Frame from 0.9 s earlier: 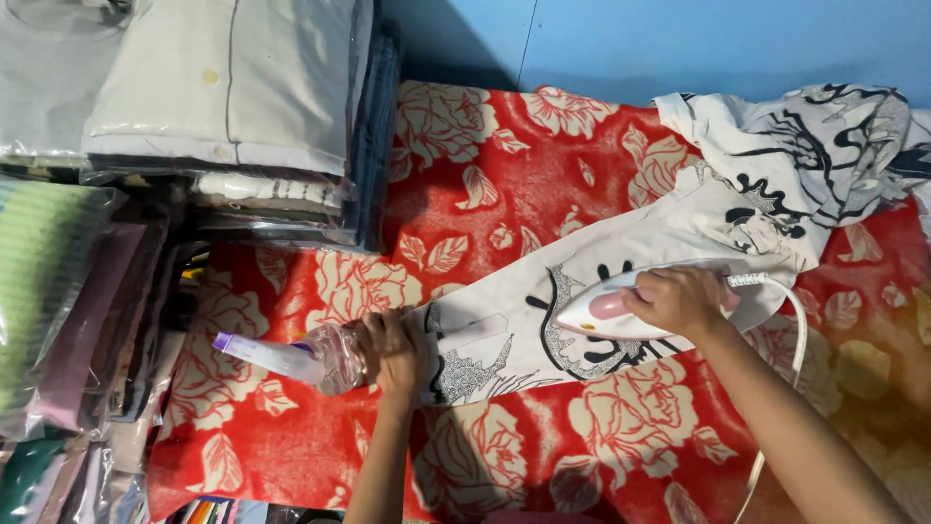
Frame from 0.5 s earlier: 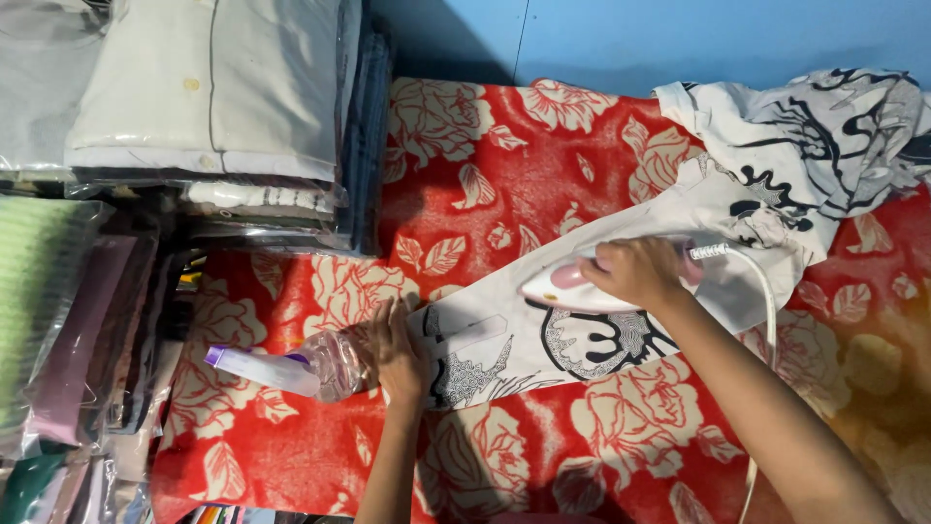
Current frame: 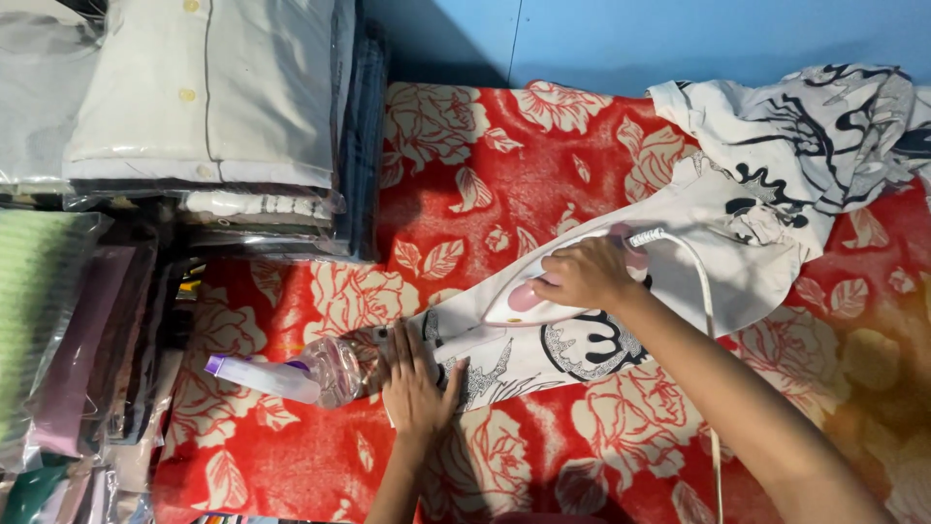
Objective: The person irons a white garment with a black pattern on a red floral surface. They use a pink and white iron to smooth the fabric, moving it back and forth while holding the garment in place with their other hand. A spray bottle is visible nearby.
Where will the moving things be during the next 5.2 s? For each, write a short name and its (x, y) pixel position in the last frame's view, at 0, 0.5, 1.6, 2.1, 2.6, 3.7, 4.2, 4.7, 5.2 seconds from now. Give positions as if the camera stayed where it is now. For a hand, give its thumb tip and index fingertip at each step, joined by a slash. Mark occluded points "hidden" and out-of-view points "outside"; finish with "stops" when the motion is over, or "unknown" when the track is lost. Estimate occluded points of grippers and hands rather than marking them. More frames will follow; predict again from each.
pink and white iron: (567, 284) (528, 288) (502, 288) (553, 285) (610, 305) (662, 342) (785, 366) (769, 370) (760, 358)
left hand: (463, 360)/(407, 322) (449, 360)/(399, 326) (447, 359)/(396, 328) (446, 357)/(398, 326) (445, 356)/(400, 327) (444, 356)/(402, 328) (439, 354)/(401, 328) (436, 355)/(396, 328) (496, 374)/(459, 334)
right hand: (530, 273)/(551, 269) (482, 279)/(511, 275) (454, 282)/(487, 276) (510, 264)/(538, 273) (573, 280)/(602, 290) (612, 303)/(650, 310) (760, 299)/(783, 346) (737, 306)/(759, 341) (666, 210)/(649, 199)

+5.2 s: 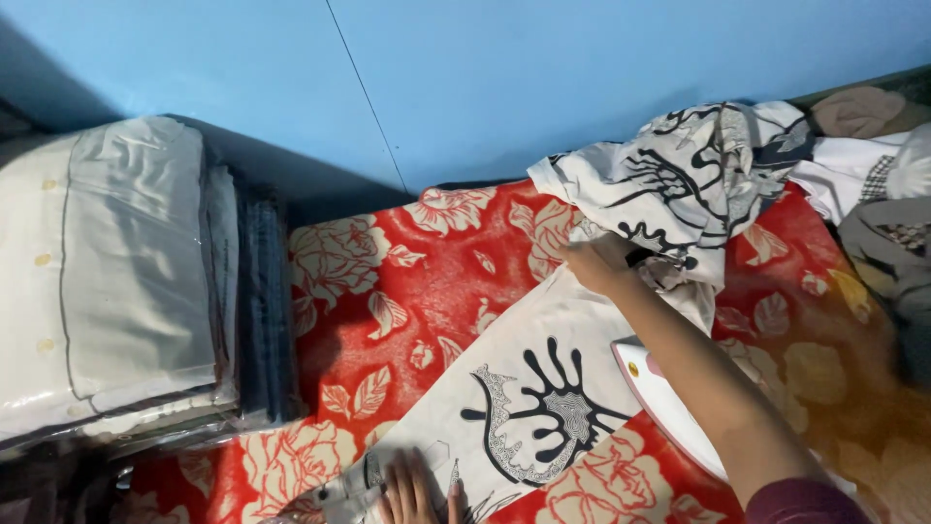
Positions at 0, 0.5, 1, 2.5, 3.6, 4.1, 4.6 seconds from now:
pink and white iron: (684, 408) (684, 408) (685, 415) (638, 337) (615, 339) (630, 338) (619, 344)
right hand: (581, 259)/(564, 252) (651, 292)/(660, 276) (643, 381)/(668, 354) (599, 282)/(637, 298) (574, 312)/(602, 292) (587, 292)/(622, 299) (579, 302)/(611, 300)

